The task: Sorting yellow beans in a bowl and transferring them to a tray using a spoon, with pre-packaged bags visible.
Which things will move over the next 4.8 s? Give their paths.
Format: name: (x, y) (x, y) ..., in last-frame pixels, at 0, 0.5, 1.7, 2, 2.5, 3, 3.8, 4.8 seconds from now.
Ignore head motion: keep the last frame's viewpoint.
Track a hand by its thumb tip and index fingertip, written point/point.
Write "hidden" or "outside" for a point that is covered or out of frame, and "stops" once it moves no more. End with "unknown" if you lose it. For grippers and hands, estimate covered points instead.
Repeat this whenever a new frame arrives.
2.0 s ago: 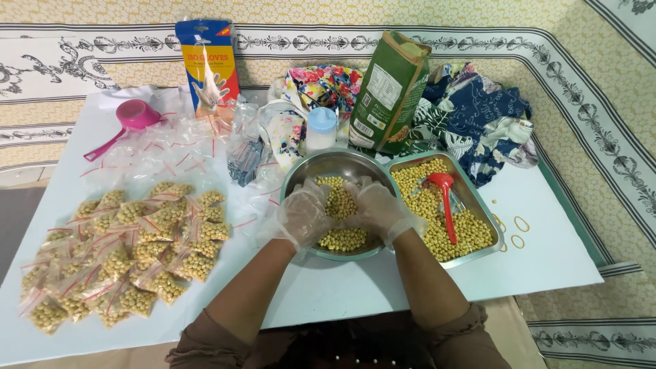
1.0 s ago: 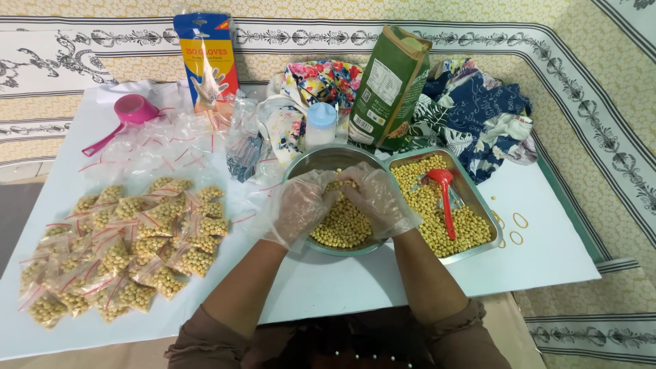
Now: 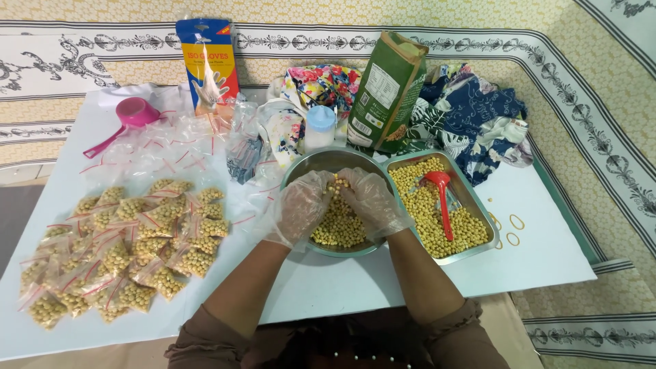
small clear zip bag with red seal: hidden hidden hidden hidden hidden (266, 170) (315, 173) (333, 173)
left hand: (327, 193)/(319, 198) (333, 212)/(320, 219) (331, 206)/(326, 210) (331, 205)/(331, 203) (270, 180)/(286, 166) (253, 184)/(250, 183) (319, 195)/(305, 154) (350, 180)/(332, 148)
right hand: (340, 184)/(334, 175) (332, 234)/(319, 190) (345, 207)/(336, 201) (339, 196)/(328, 195) (310, 178)/(300, 172) (274, 163)/(275, 167) (321, 168)/(323, 162) (334, 172)/(338, 165)

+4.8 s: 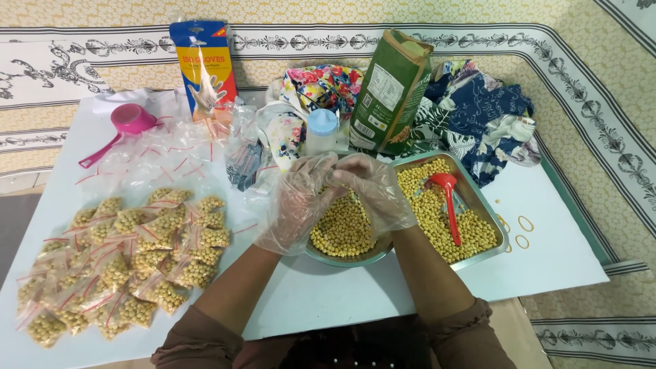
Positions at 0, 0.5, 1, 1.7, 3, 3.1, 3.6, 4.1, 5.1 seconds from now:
small clear zip bag with red seal: (330, 176) (335, 175) (336, 181) (336, 181) (323, 184) (323, 183) (320, 186) stops
left hand: (347, 182)/(329, 151) (345, 192)/(334, 150) (353, 202)/(339, 165) (343, 187)/(333, 165) (342, 185)/(321, 165) (344, 186)/(323, 165) (359, 192)/(342, 168) (330, 169)/(337, 171) (332, 178)/(324, 174)
right hand: (331, 175)/(335, 167) (346, 169)/(348, 166) (337, 180)/(339, 170) (342, 164)/(344, 164) (343, 175)/(333, 172) (340, 173)/(330, 170) (335, 177)/(324, 175) (330, 178)/(318, 173) (324, 180)/(323, 179)

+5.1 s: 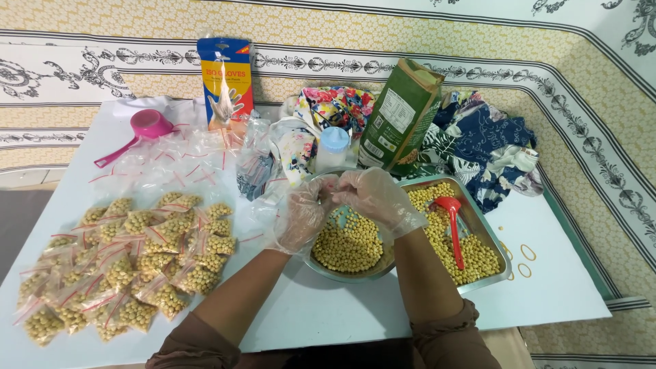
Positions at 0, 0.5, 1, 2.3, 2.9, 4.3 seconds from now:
small clear zip bag with red seal: (328, 198) (326, 198) (327, 198) (314, 187) (327, 196) (334, 195)
left hand: (343, 195)/(335, 191) (348, 193)/(339, 186) (342, 201)/(334, 196) (341, 184)/(326, 169) (349, 191)/(341, 189) (352, 194)/(343, 187)
right hand: (337, 195)/(336, 194) (334, 196)/(331, 195) (339, 185)/(337, 187) (336, 242)/(339, 243) (348, 187)/(338, 182) (341, 180)/(335, 177)

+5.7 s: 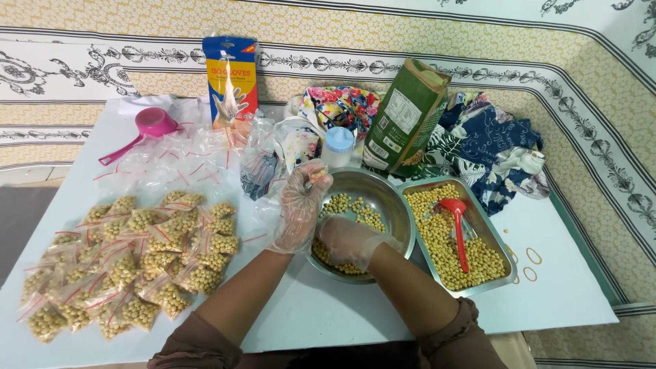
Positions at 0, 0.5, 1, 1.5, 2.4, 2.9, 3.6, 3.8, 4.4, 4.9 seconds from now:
small clear zip bag with red seal: (317, 178) (324, 180) (330, 185) (338, 193) (341, 193) (328, 181) (322, 178) (323, 179) (326, 180) (331, 183)
left hand: (332, 171)/(320, 162) (343, 179)/(332, 168) (350, 183)/(340, 172) (359, 196)/(351, 187) (358, 199)/(346, 187) (346, 182)/(332, 168) (341, 175)/(329, 165) (343, 176)/(328, 167) (347, 183)/(335, 173) (350, 187)/(340, 177)
right hand: (329, 255)/(330, 244) (331, 237)/(340, 248) (367, 199)/(354, 205) (358, 185)/(348, 181) (352, 188)/(344, 182) (360, 188)/(352, 187) (341, 252)/(336, 244) (334, 253)/(333, 245) (328, 247)/(339, 249) (361, 204)/(357, 208)

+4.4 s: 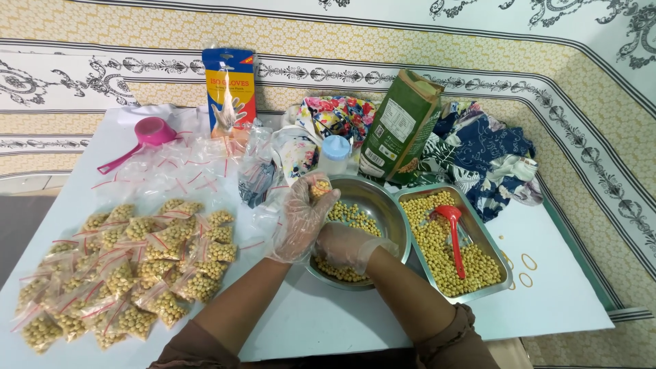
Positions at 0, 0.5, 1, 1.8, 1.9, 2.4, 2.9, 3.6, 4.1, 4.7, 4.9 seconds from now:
small clear zip bag with red seal: (320, 189) (325, 191) (336, 201) (337, 196) (339, 193) (343, 194) (345, 195) (340, 193) (340, 194) (345, 198) (340, 203)
left hand: (340, 191)/(329, 181) (344, 195)/(335, 185) (356, 205)/(346, 189) (357, 206)/(343, 189) (355, 195)/(343, 181) (346, 188)/(345, 185) (344, 187)/(345, 185) (352, 199)/(345, 187) (354, 196)/(348, 199) (343, 190)/(345, 184) (342, 188)/(344, 186)
right hand: (324, 255)/(334, 257) (355, 212)/(352, 215) (345, 192)/(337, 191) (348, 196)/(344, 195) (349, 190)/(345, 189) (354, 190)/(344, 183) (358, 188)/(343, 180) (363, 188)/(348, 180) (358, 188)/(344, 179) (355, 189)/(343, 180) (347, 193)/(338, 184)

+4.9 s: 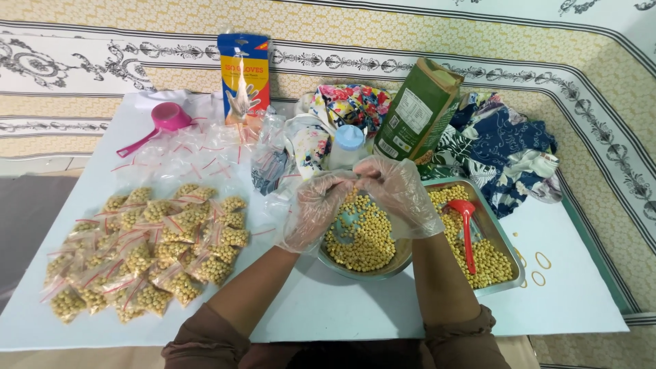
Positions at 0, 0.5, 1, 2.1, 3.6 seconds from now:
small clear zip bag with red seal: (352, 191) (308, 223) (188, 215) hidden hidden
small clear zip bag with red seal: hidden hidden hidden (231, 163) (345, 194)
left hand: (354, 176)/(356, 174) (307, 212)/(308, 209) (189, 203)/(191, 200) (236, 164)/(232, 149) (348, 197)/(348, 188)
right hand: (359, 181)/(350, 172) (312, 212)/(312, 213) (198, 203)/(206, 200) (241, 166)/(239, 162) (350, 186)/(349, 185)

